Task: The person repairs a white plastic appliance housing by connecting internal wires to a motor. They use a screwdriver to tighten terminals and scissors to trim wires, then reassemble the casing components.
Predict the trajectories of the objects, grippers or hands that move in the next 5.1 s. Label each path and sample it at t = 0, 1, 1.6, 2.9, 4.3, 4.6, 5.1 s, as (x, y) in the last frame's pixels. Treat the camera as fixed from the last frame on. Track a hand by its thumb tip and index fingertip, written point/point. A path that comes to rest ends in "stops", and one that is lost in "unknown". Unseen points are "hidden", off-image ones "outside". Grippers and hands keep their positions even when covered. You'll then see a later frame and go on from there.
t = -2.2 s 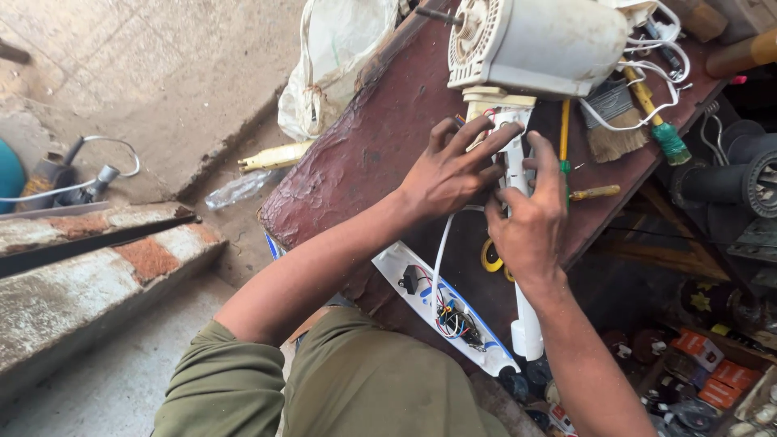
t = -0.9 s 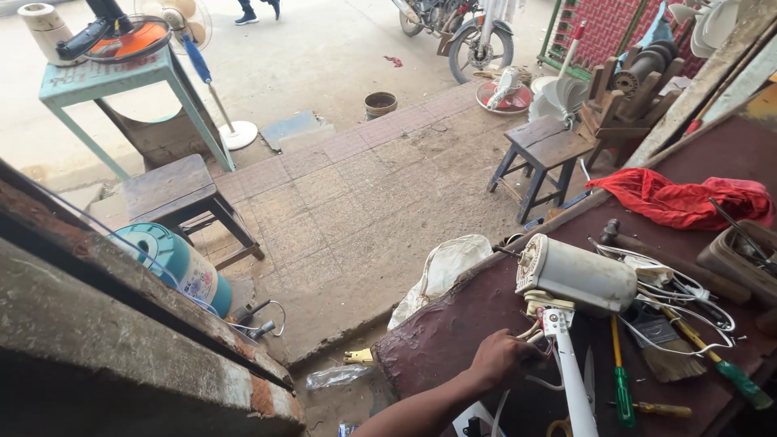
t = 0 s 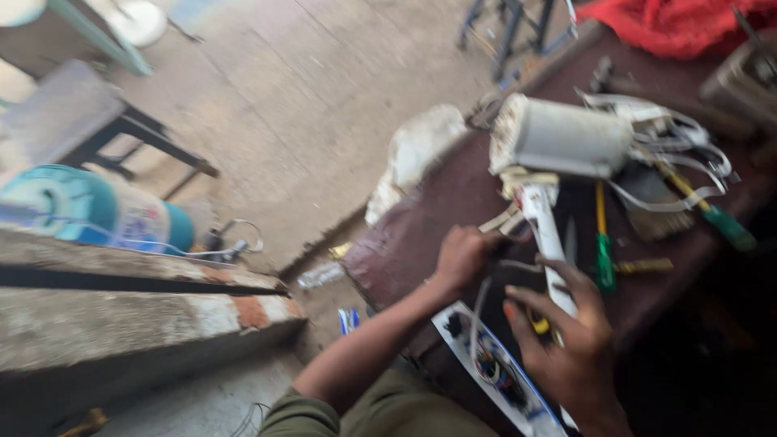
white plastic fan neck housing: (552, 267) (536, 302) stops
white cable with colored wire ends: (486, 285) (486, 285) (486, 285) (486, 285) (474, 277) stops
left hand: (495, 251)/(510, 240) (478, 238)/(492, 219) (492, 246)/(483, 239) (495, 248)/(507, 233) (495, 249)/(504, 239) (496, 251)/(503, 234) (500, 244)/(495, 209)
right hand: (507, 310)/(513, 290) (505, 257)/(509, 244) (509, 255)/(507, 240) (521, 260)/(519, 252) (510, 255)/(511, 243) (511, 253)/(508, 241) (516, 252)/(515, 235)

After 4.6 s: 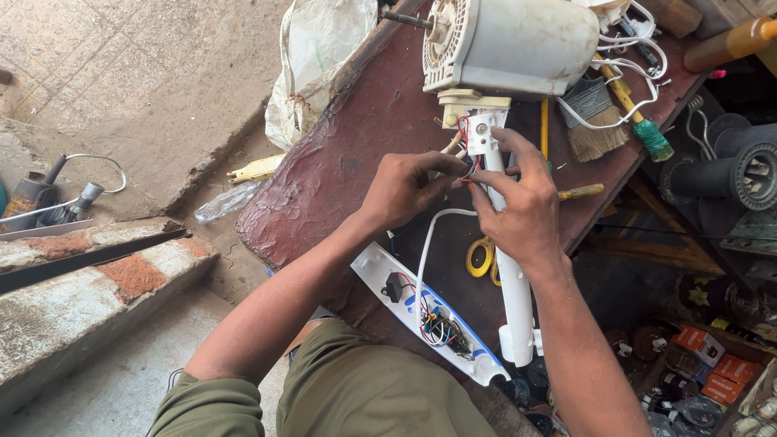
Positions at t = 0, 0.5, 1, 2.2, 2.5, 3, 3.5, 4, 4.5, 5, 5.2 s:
cream-sleeved motor wires: (454, 147) (453, 154) (453, 149) (463, 134) (462, 131) (460, 137) (460, 141) (471, 132) stops
left hand: (455, 184)/(462, 163) (460, 177)/(452, 133) (448, 163)/(439, 156) (462, 155)/(470, 141) (467, 183)/(481, 160) (447, 196)/(463, 181) (449, 163)/(450, 149) (458, 161)/(466, 139) (459, 157)/(470, 130) (460, 164)/(475, 140) (457, 156)/(474, 129)
right hand: (473, 188)/(470, 175) (480, 186)/(479, 167) (477, 188)/(475, 172) (475, 192)/(483, 192) (476, 190)/(487, 187) (485, 173)/(474, 151) (477, 169)/(472, 157) (493, 164)/(482, 155) (488, 165)/(495, 161) (489, 167)/(491, 153) (498, 170)/(490, 161)

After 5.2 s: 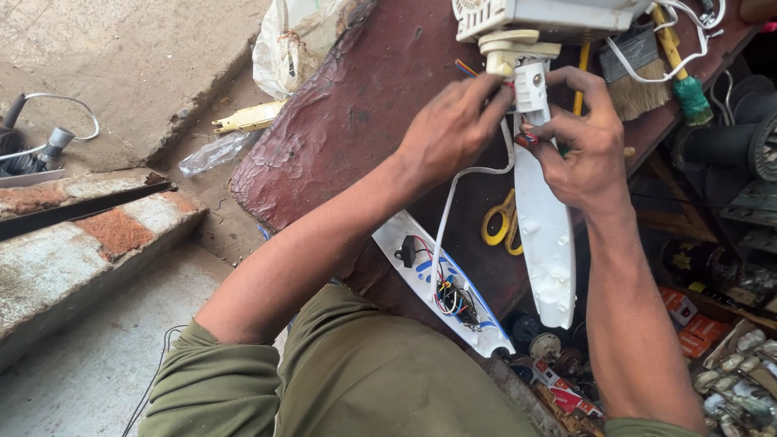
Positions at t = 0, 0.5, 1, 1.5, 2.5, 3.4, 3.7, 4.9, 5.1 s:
white plastic fan neck housing: (543, 200) (549, 212) (546, 205) (549, 216) (556, 212) (552, 213) (525, 201) (522, 200) (535, 195)
cream-sleeved motor wires: (507, 87) (509, 99) (512, 92) (510, 107) (508, 108) (517, 102) (507, 94) (487, 100) (488, 102)
left hand: (487, 117)/(509, 85) (480, 132)/(512, 103) (491, 126)/(514, 99) (489, 120)/(511, 107) (492, 136)/(512, 115) (500, 108)/(521, 99) (492, 95)/(513, 85) (472, 161)/(475, 151) (462, 143)/(479, 106)
right hand: (532, 133)/(525, 122) (525, 150)/(523, 134) (503, 166)/(523, 155) (507, 143)/(517, 145) (510, 131)/(522, 132) (554, 218)/(575, 182) (523, 214)/(550, 178) (512, 196)/(537, 174) (515, 179)/(568, 134)

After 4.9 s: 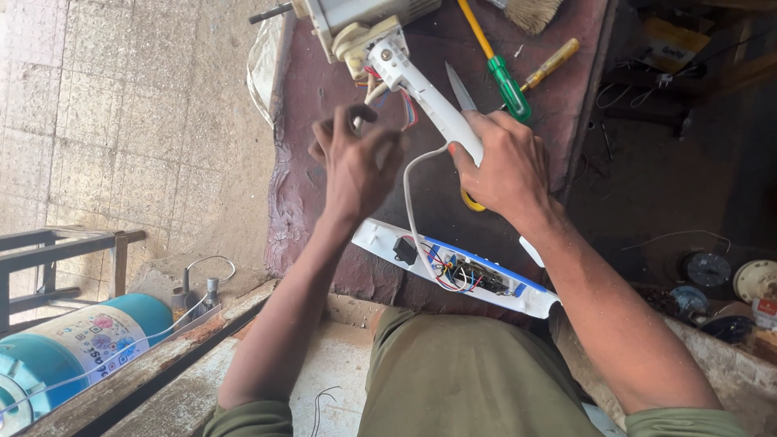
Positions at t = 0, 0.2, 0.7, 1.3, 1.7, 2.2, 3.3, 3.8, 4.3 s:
white plastic fan neck housing: (467, 146) (457, 138) (447, 127) (460, 136) (452, 135) (457, 144) (450, 143) (459, 143) (457, 147)
cream-sleeved motor wires: (371, 95) (373, 95) (371, 87) (364, 115) (364, 115) (365, 95) (358, 105) (350, 105) (347, 115)
left hand: (401, 146)/(397, 136) (383, 138)/(367, 105) (354, 98)/(364, 85) (420, 143)/(406, 139) (406, 129)/(402, 125) (403, 101)/(393, 80) (397, 90)/(392, 77) (387, 86)/(377, 77) (398, 97)/(377, 86)
right hand: (455, 149)/(463, 115) (433, 137)/(434, 71) (410, 128)/(417, 111) (446, 156)/(436, 137) (427, 131)/(411, 110) (408, 93)/(398, 80) (395, 82)/(383, 71) (405, 72)/(408, 62) (408, 76)/(410, 67)

